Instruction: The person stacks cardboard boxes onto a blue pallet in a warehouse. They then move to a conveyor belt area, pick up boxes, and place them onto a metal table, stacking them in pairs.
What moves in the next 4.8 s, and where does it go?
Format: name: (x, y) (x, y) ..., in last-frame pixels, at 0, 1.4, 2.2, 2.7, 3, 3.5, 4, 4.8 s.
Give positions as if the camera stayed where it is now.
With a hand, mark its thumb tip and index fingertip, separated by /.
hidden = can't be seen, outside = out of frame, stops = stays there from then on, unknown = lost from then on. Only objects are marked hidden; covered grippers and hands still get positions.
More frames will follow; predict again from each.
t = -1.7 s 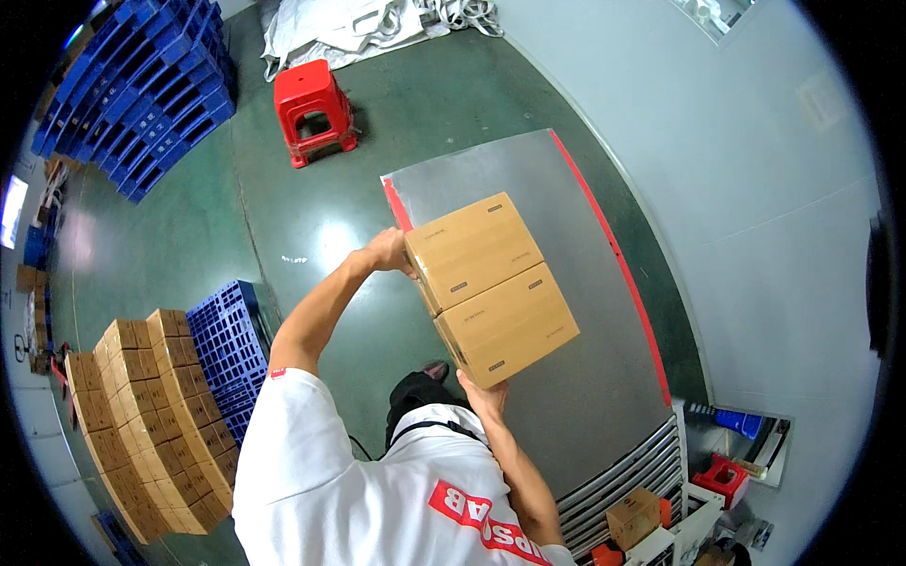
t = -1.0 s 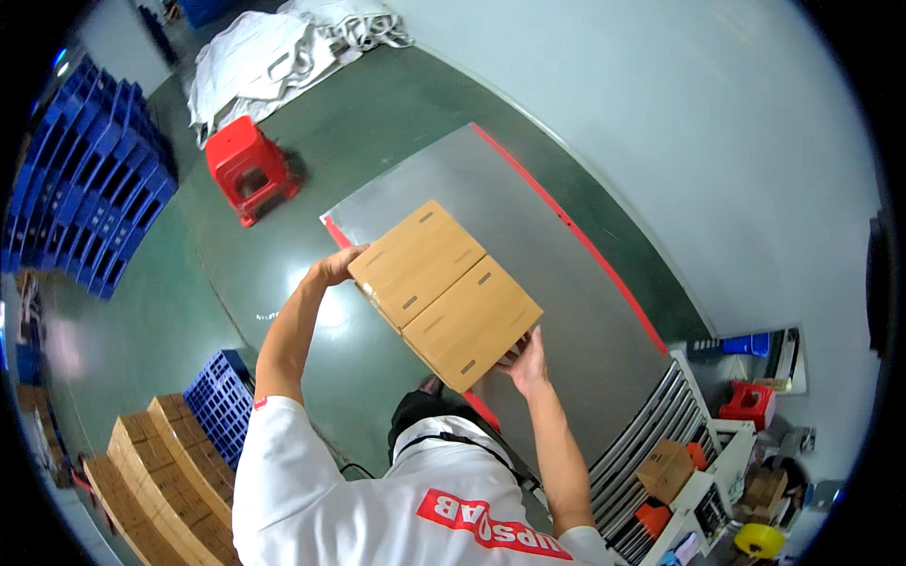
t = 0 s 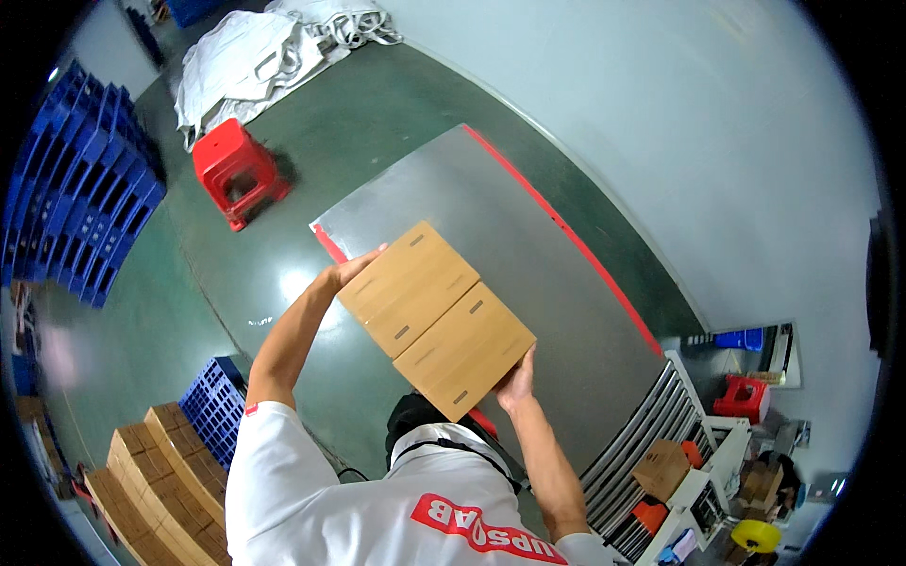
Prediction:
brown cardboard box: (661, 468) (661, 468) (661, 468) (666, 473) (657, 479) (645, 489) (617, 458) (516, 396)
brown cardboard box: (464, 350) (435, 340) stops
brown cardboard box: (408, 289) (374, 264) stops
left hand: (387, 242)/(407, 262) (382, 236)/(387, 224) (502, 430)/(501, 417) (492, 421)/(484, 414) (488, 411)/(482, 406) (492, 399)/(487, 397) (512, 427)/(505, 426) (481, 402)/(478, 407)
right hand: (537, 343)/(500, 338) (463, 362)/(439, 363) (554, 429)/(544, 438) (670, 434)/(680, 435) (661, 450)/(662, 452) (642, 493)/(649, 496) (624, 461)/(650, 464) (531, 381)/(544, 364)

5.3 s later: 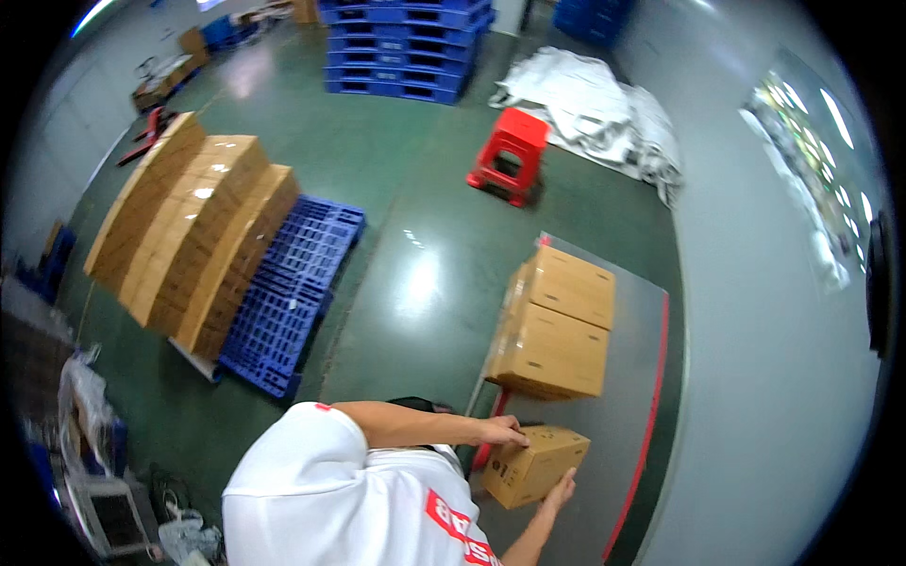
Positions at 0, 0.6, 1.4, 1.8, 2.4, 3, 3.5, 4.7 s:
brown cardboard box: (535, 466) (547, 478) (601, 272) (595, 279) stops
left hand: (526, 443)/(517, 432) (538, 480)/(565, 461) (562, 234)/(564, 224) (550, 244)/(554, 242) (541, 241)/(549, 252) (500, 244)/(503, 253) (416, 371)/(409, 370) (449, 404)/(440, 399)
right hand: (573, 469)/(564, 469) (573, 501)/(567, 471) (635, 321)/(632, 330) (632, 323)/(633, 329) (631, 322)/(628, 329) (647, 389)/(632, 379) (520, 521)/(515, 521) (489, 534)/(481, 532)

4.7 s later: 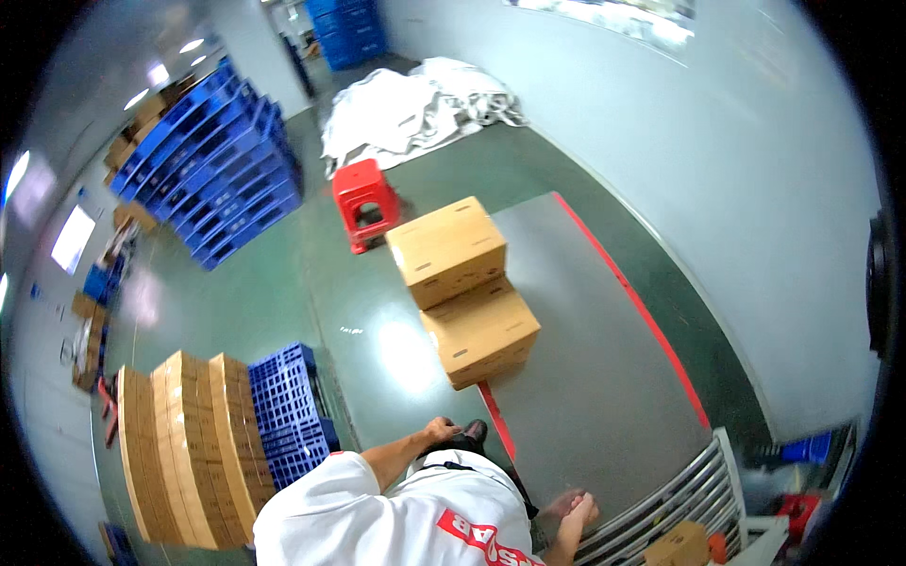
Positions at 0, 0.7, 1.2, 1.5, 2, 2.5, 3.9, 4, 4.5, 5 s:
right hand: (589, 494)/(582, 498) (578, 483)/(569, 488) (577, 488)/(568, 494) (576, 488)/(566, 492) (584, 485)/(579, 485) (580, 486)/(580, 486) (576, 489)/(578, 490) stops

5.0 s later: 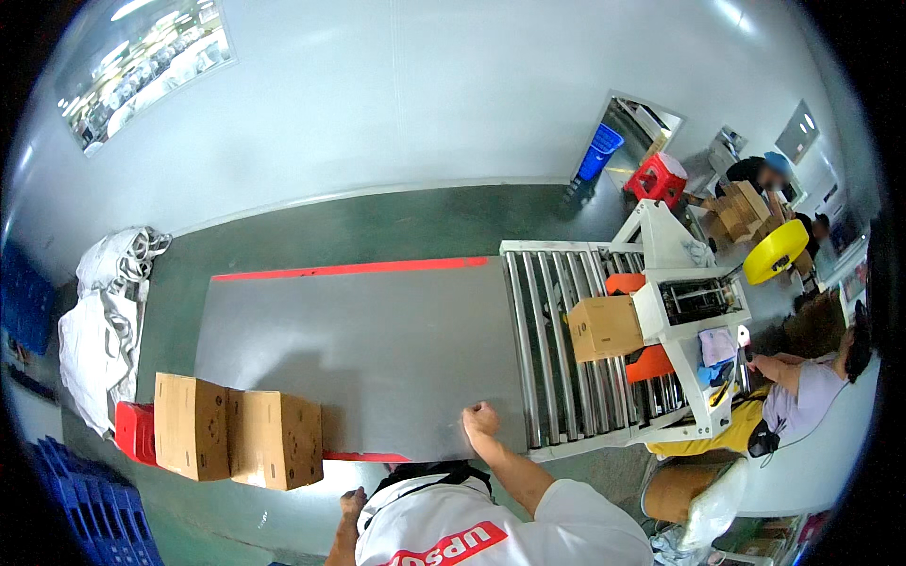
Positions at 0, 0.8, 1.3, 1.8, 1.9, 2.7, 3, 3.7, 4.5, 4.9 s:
brown cardboard box: (604, 327) (604, 327) (604, 327) (513, 349) (512, 357) (446, 421) (413, 430) (225, 455) (244, 434) (237, 438)
left hand: (362, 485)/(363, 491) (367, 481)/(368, 488) (370, 485)/(372, 492) (378, 469)/(376, 470) (382, 464)/(381, 465) (403, 444)/(428, 454) (385, 447)/(403, 450) (242, 477)/(232, 474) (260, 495)/(258, 479) (327, 498)/(342, 502)
right hand: (469, 410)/(475, 409) (468, 411)/(473, 408) (461, 371)/(468, 360) (471, 349)/(485, 330) (462, 373)/(474, 352) (449, 384)/(468, 371) (421, 380)/(438, 376) (248, 385)/(260, 371) (288, 369)/(290, 370) (470, 336)/(477, 341)

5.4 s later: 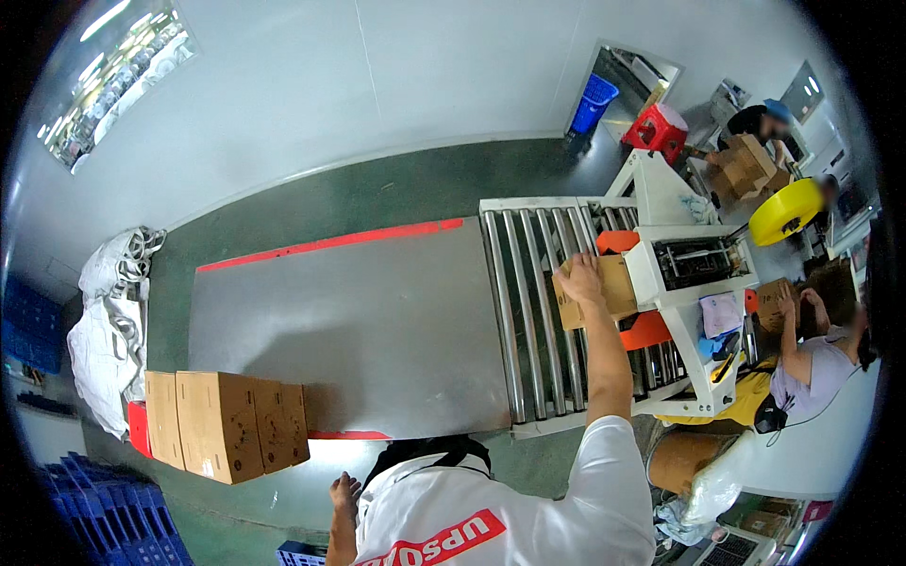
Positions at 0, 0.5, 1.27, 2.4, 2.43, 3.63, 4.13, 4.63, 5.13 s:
brown cardboard box: (595, 291) (607, 315) (547, 315) (381, 419) (384, 417) (133, 425) (143, 421) (148, 412) (146, 414)
left hand: (344, 472)/(348, 474) (364, 465)/(366, 471) (366, 456)/(363, 461) (365, 421)/(387, 421) (364, 420)/(386, 420) (133, 449)/(139, 428) (150, 448)/(160, 435) (162, 451)/(168, 438) (329, 494)/(346, 502)
right hand: (560, 270)/(577, 256) (568, 335)/(579, 333) (548, 318)/(574, 300) (365, 387)/(382, 361) (367, 383)/(385, 359) (132, 374)/(141, 336) (145, 362)/(167, 335) (154, 351)/(178, 331) (390, 291)/(402, 297)

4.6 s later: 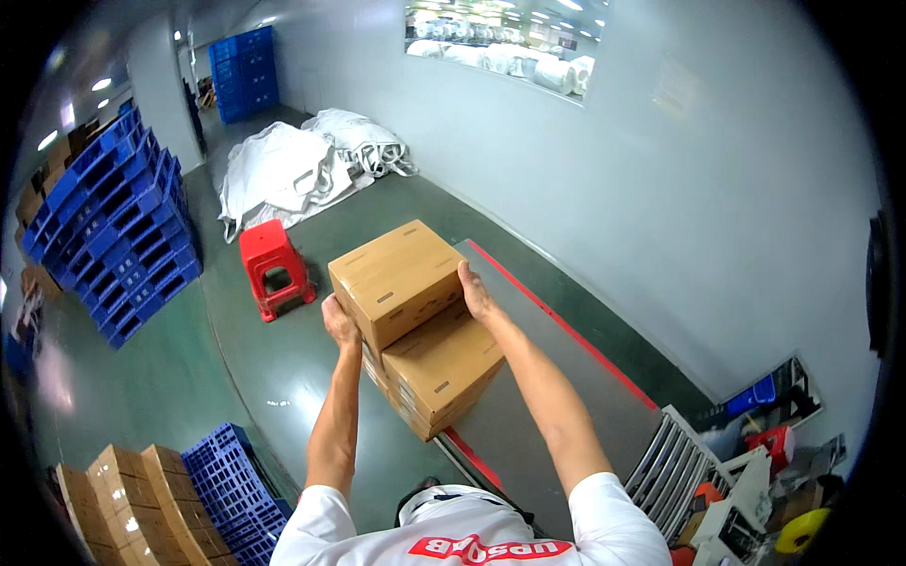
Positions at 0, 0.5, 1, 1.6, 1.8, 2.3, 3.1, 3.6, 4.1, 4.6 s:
brown cardboard box: hidden (685, 507) (685, 507) (676, 509) (680, 519) (667, 526) (606, 469) (538, 462) (544, 447) (466, 357)
left hand: (328, 299)/(340, 300) (371, 468)/(372, 486) (427, 463)/(424, 464) (429, 482)/(421, 486) (432, 486)/(424, 491) (440, 480)/(434, 483) (468, 476)/(463, 481) (474, 457)/(476, 474) (534, 466)/(489, 431) (430, 392)/(379, 350)
right hand: (464, 264)/(468, 271) (601, 405)/(592, 414) (634, 478)/(635, 483) (677, 479)/(687, 479) (671, 484)/(669, 491) (678, 526)/(683, 537) (618, 476)/(645, 461) (548, 447)/(574, 432) (582, 423)/(578, 428) (537, 331)/(541, 311)

